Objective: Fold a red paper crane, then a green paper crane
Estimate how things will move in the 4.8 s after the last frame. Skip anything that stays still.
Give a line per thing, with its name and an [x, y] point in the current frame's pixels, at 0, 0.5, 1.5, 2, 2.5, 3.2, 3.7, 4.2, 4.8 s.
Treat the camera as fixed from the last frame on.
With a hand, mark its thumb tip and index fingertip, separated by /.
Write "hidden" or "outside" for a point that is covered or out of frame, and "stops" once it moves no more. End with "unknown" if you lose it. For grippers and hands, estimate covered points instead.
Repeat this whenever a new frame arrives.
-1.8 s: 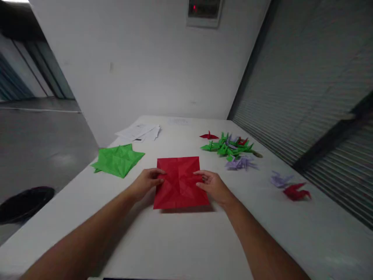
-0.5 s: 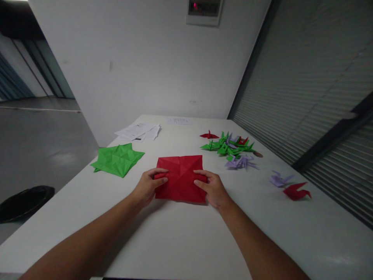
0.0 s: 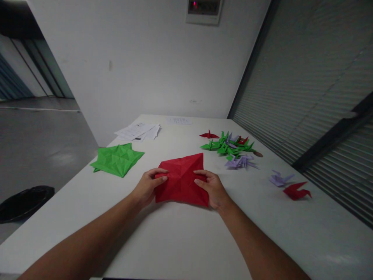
red origami paper: [181, 180] [181, 182] [179, 180] [178, 183] [175, 188] [175, 179] [170, 181] [170, 184] [179, 183]
left hand: [169, 178]/[166, 172] [168, 178]/[165, 174] [168, 179]/[163, 169] [169, 180]/[165, 171] [169, 178]/[164, 172] [161, 171]/[167, 169] [169, 179]/[171, 174] [172, 184]/[175, 177] [172, 186]/[175, 184]
right hand: [194, 181]/[195, 173] [195, 177]/[202, 161] [201, 180]/[194, 173] [191, 188]/[190, 177] [192, 187]/[191, 187] [192, 183]/[189, 180] [181, 193]/[177, 187] [172, 194]/[178, 175] [186, 181]/[184, 178]

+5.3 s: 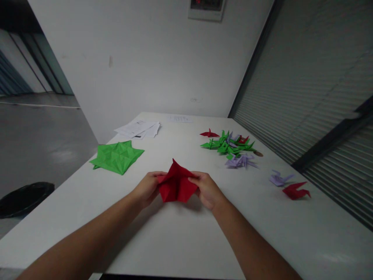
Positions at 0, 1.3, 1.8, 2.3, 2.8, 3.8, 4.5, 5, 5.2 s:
red origami paper: [177, 184] [180, 175] [181, 171] [179, 178] [178, 179] [175, 182] [174, 184] [176, 186] [177, 188]
left hand: [173, 179]/[174, 178] [167, 171]/[175, 174] [173, 184]/[176, 173] [178, 186]/[178, 183] [177, 186]/[177, 178] [173, 187]/[174, 181] [171, 189]/[173, 183] [175, 188]/[176, 184] [174, 188]/[175, 188]
right hand: [185, 179]/[184, 174] [183, 183]/[185, 178] [183, 180]/[186, 181] [180, 184]/[180, 183] [179, 185]/[179, 185] [185, 188]/[178, 176] [184, 190]/[175, 183] [183, 185]/[181, 185] [184, 181]/[185, 184]

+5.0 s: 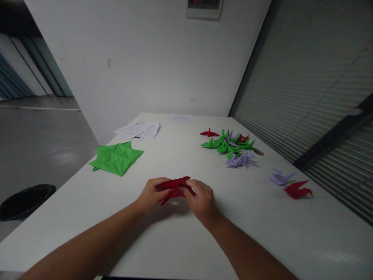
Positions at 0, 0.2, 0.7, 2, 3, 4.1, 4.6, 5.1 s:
left hand: [175, 190]/[176, 185] [174, 190]/[175, 190] [173, 189]/[176, 177] [167, 187]/[170, 184] [184, 216]/[187, 195] [184, 216]/[183, 202] [181, 219]/[184, 199] [179, 224]/[184, 198]
right hand: [183, 186]/[181, 186] [184, 183]/[184, 185] [183, 182]/[189, 182] [189, 186]/[188, 183] [193, 186]/[193, 183] [175, 205]/[174, 182] [177, 198]/[178, 178] [178, 194]/[181, 176]

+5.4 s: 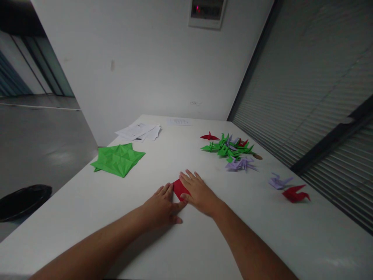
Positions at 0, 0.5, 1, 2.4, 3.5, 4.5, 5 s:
left hand: [181, 224]/[186, 201] [180, 222]/[184, 204] [180, 222]/[185, 201] [175, 194]/[172, 180] [178, 197]/[182, 195] [176, 200]/[183, 201] [178, 205]/[182, 202]
right hand: [179, 196]/[178, 178] [177, 208]/[173, 186] [182, 197]/[182, 179] [187, 201]/[182, 192] [197, 192]/[187, 189] [189, 187]/[191, 190] [187, 187]/[193, 188]

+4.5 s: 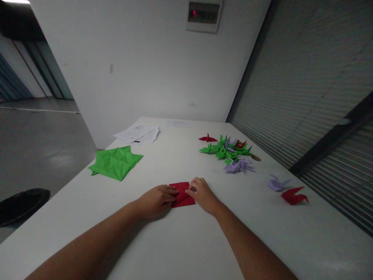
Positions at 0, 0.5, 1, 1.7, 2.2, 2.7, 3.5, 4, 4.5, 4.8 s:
red origami paper: [182, 194] [182, 194] [182, 192] [178, 188] stops
left hand: [172, 203]/[180, 205] [174, 208]/[179, 206] [173, 209]/[179, 206] [172, 206]/[179, 201] [170, 194]/[173, 187] [170, 197]/[175, 191] [175, 201]/[176, 197] [174, 206]/[175, 204] [175, 208]/[180, 203] [175, 209]/[180, 205]
right hand: [186, 190]/[189, 192] [185, 190]/[190, 191] [190, 182]/[193, 186] [187, 197]/[180, 189] [187, 197]/[180, 190] [186, 198]/[180, 190] [185, 200]/[179, 195] [186, 197]/[180, 194] [187, 201]/[176, 192] [186, 199]/[179, 189]

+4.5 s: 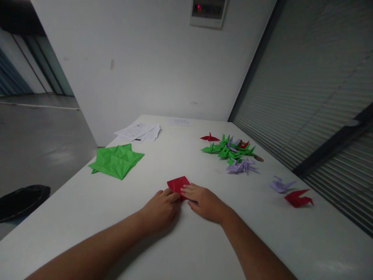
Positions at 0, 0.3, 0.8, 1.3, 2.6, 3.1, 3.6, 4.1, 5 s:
red origami paper: [180, 187] [180, 188] [181, 186] [182, 187] [185, 197] [185, 198] [185, 198] [190, 198] [191, 194]
left hand: [178, 210]/[182, 205] [177, 210]/[182, 206] [172, 201]/[173, 197] [178, 212]/[183, 194] [177, 214]/[184, 202] [176, 211]/[182, 199] [177, 213]/[181, 202] [181, 220]/[186, 205] [182, 219]/[189, 200]
right hand: [189, 202]/[178, 193] [189, 200]/[181, 190] [187, 207]/[182, 197] [185, 204]/[182, 202] [194, 198]/[182, 194] [196, 203]/[180, 197] [194, 204]/[180, 198] [198, 198]/[187, 194] [184, 211]/[179, 190]

